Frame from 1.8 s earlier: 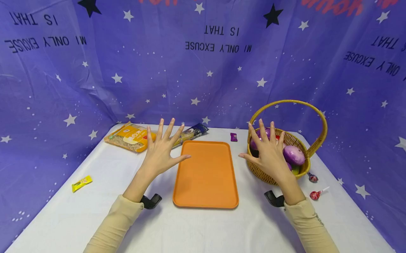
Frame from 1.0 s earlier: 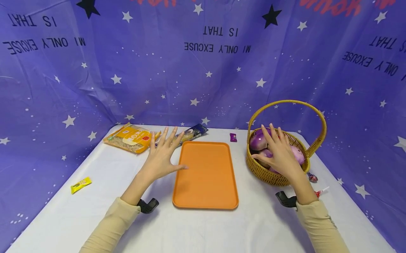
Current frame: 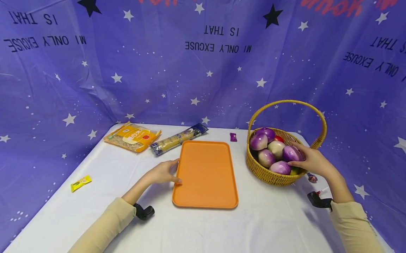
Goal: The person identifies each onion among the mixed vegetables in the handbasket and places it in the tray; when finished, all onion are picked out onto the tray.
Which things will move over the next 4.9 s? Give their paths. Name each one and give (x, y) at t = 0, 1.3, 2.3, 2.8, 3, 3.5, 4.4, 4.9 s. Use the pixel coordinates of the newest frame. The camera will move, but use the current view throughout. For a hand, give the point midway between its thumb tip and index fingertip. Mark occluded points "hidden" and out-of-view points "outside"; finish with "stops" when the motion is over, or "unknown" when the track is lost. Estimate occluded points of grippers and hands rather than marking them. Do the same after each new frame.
purple and white onion: (292, 155) (266, 150) (204, 145) (192, 146) (190, 146) stops
right hand: (289, 153) (267, 152) (201, 146) (190, 146) (188, 145) (185, 145) (185, 146) (191, 147)

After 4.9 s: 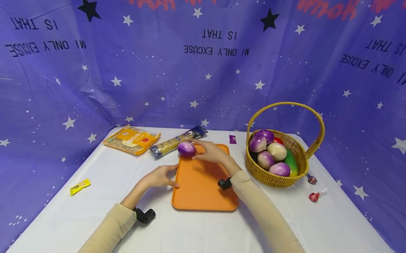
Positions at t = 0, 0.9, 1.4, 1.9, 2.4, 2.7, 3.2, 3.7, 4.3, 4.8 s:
purple and white onion: (258, 143) (258, 143) (258, 143) (258, 143) (258, 144) (258, 144) (257, 144) (260, 144) (247, 152) (223, 154)
right hand: (191, 150) (220, 164) (247, 157) (256, 143) (255, 140) (254, 141) (254, 142) (257, 142) (246, 152) (221, 154)

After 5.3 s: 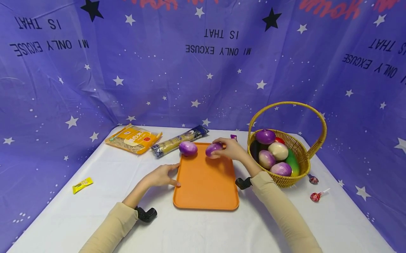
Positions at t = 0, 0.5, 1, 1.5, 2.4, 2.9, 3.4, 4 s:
purple and white onion: (214, 150) (209, 148) stops
right hand: (211, 149) (207, 145) (206, 146) (207, 147) (221, 147) (249, 149) (264, 136) (263, 135)

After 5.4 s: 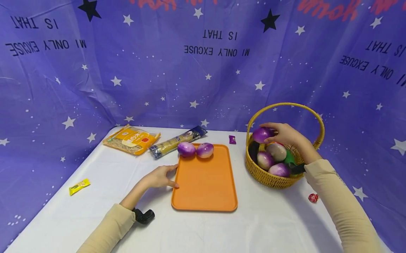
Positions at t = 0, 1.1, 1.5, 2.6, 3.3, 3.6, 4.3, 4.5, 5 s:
solid purple onion: (263, 135) (227, 162) (207, 167) (198, 165) stops
right hand: (262, 135) (228, 164) (206, 167) (195, 165) (197, 163) (195, 164) (194, 166) (196, 166) (198, 164)

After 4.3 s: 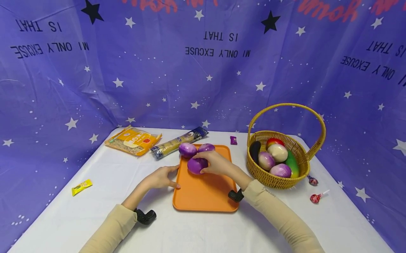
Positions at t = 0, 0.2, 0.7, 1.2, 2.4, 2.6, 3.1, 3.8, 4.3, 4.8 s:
white onion: (277, 153) (277, 153) (277, 153) (277, 153) (277, 153) (277, 153) (278, 152) (279, 149) (282, 144) (276, 148)
right hand: (195, 166) (197, 167) (199, 165) (213, 163) (271, 144) (274, 145) (276, 151) (278, 148) (282, 143) (278, 150)

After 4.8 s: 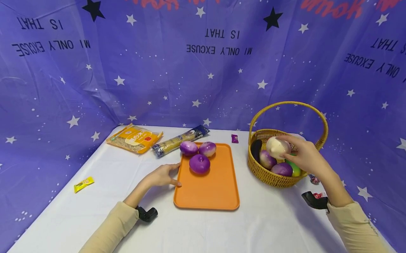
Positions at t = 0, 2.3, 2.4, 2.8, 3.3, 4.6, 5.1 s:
white onion: (278, 147) (221, 159) stops
right hand: (279, 148) (222, 158) (221, 159) (221, 159) (224, 158) (274, 161) (277, 169)

